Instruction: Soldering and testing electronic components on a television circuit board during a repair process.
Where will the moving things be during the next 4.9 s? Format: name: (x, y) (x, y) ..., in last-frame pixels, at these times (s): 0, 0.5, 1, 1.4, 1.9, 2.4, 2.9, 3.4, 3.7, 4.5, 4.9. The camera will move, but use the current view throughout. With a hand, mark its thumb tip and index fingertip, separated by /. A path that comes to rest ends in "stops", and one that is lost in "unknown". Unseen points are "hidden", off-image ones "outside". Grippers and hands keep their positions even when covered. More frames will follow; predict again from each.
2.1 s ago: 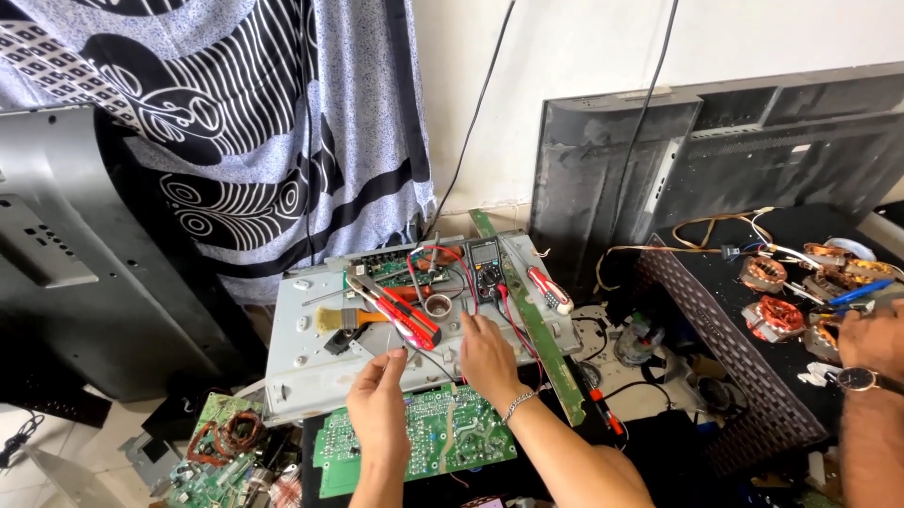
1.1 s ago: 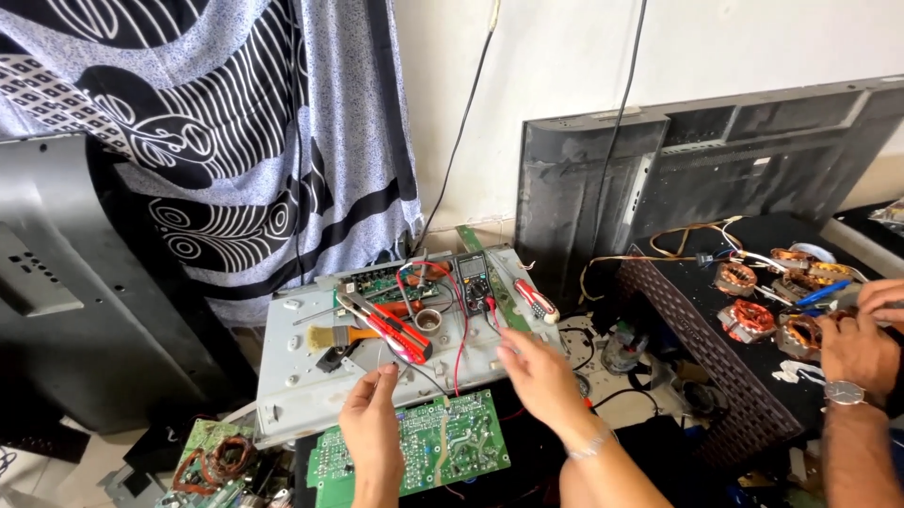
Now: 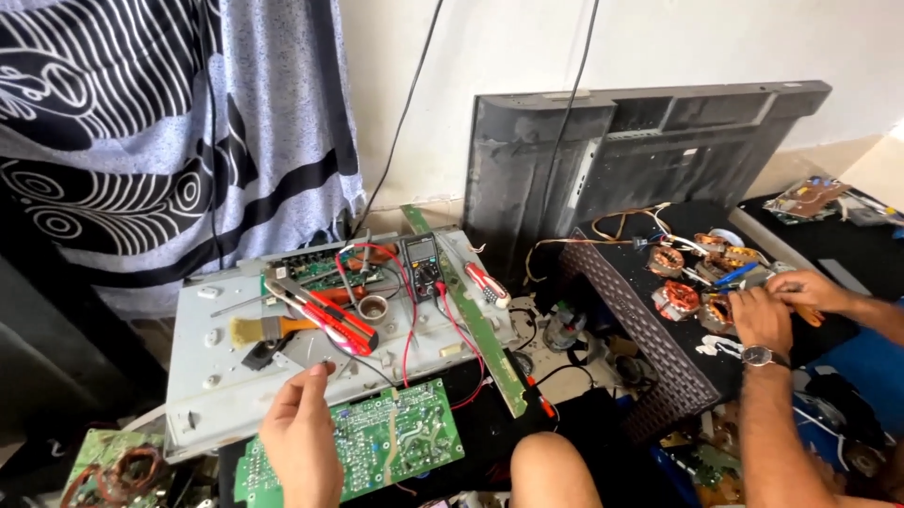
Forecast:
orange soldering iron: (538, 394) (538, 394) (538, 394) (538, 394) (538, 394) (538, 394) (538, 394) (541, 419) (548, 407) (623, 339) (572, 290)
small component with wire leads: (319, 360) (315, 358) (319, 352) (319, 352) (323, 374) (344, 372) (331, 386) (333, 394) (352, 376) (346, 378) (349, 402)
left hand: (315, 371)/(330, 373) (311, 370)/(327, 369) (316, 365)/(332, 359) (320, 366)/(330, 361) (328, 383)/(328, 381) (344, 384)/(343, 383) (333, 397)/(330, 399) (337, 407)/(333, 405) (364, 390)/(359, 386) (358, 391)/(353, 382) (357, 417)/(357, 408)
right hand: (743, 301)/(741, 297) (742, 289)/(735, 293) (751, 293)/(746, 294) (737, 289)/(741, 291) (746, 334)/(747, 331) outside (596, 403)/(575, 406) (571, 438)/(551, 430) (569, 429)/(559, 418) (648, 356)/(637, 346) (604, 293)/(586, 295)

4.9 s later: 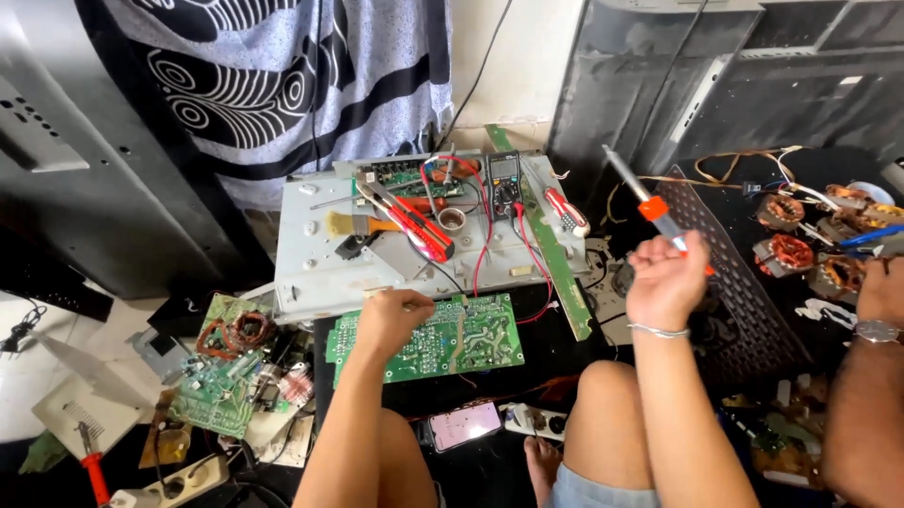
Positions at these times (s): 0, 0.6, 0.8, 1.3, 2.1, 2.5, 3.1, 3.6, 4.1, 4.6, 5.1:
orange soldering iron: (667, 226) (563, 297) (548, 302) (524, 312) (523, 314) (522, 314) (522, 317) (524, 317) (523, 317) (523, 314) (532, 311)
small component with wire leads: (424, 301) (424, 311) (425, 311) (429, 316) stops
right hand: (703, 234)/(681, 235) (571, 283)/(557, 285) (549, 290)/(538, 293) (523, 301)/(514, 303) (521, 303)/(514, 305) (521, 305)/(515, 307) (521, 307)/(515, 308) (523, 307)/(516, 309) (520, 307)/(514, 309) (522, 306)/(515, 308) (532, 301)/(524, 302)

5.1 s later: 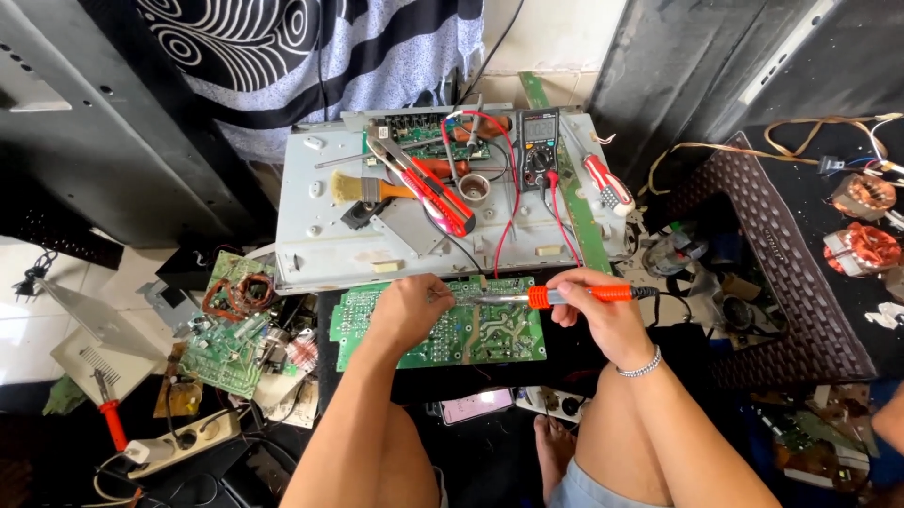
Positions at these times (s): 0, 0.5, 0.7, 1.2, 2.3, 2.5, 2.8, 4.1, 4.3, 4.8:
orange soldering iron: (558, 296) (562, 296) (566, 293) (620, 269) (600, 277) (594, 279) (590, 280) (555, 290) (550, 295) (548, 300)
right hand: (560, 286)/(550, 286) (565, 287)/(554, 287) (570, 282)/(560, 281) (635, 264)/(619, 255) (613, 271)/(598, 264) (607, 272)/(592, 266) (604, 272)/(589, 266) (555, 281)/(549, 281) (548, 286)/(543, 288) (545, 290)/(540, 293)

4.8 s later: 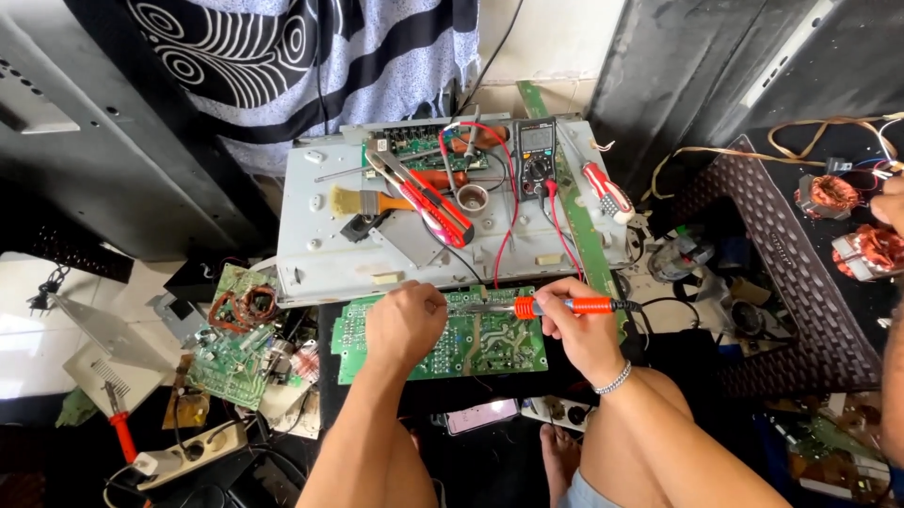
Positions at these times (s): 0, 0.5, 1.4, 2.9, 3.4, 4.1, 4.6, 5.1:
orange soldering iron: (544, 306) (541, 308) (542, 309) (790, 268) (692, 314) (641, 335) stops
small component with wire leads: (439, 308) (440, 309) (443, 309) hidden (363, 283) (370, 286) (377, 241) (391, 262)
left hand: (438, 310)/(440, 310) (436, 311)/(439, 310) (440, 313)/(441, 312) (402, 285)/(398, 286) (369, 276)/(365, 280) (375, 280)/(365, 285) (386, 251)/(388, 244) (396, 276)/(402, 264)
right hand: (540, 297)/(536, 299) (537, 299)/(533, 301) (536, 300)/(532, 303) (733, 264)/(721, 263) (692, 319)/(672, 319) (675, 303)/(659, 299) (562, 201)/(549, 182) (507, 241)/(508, 219)

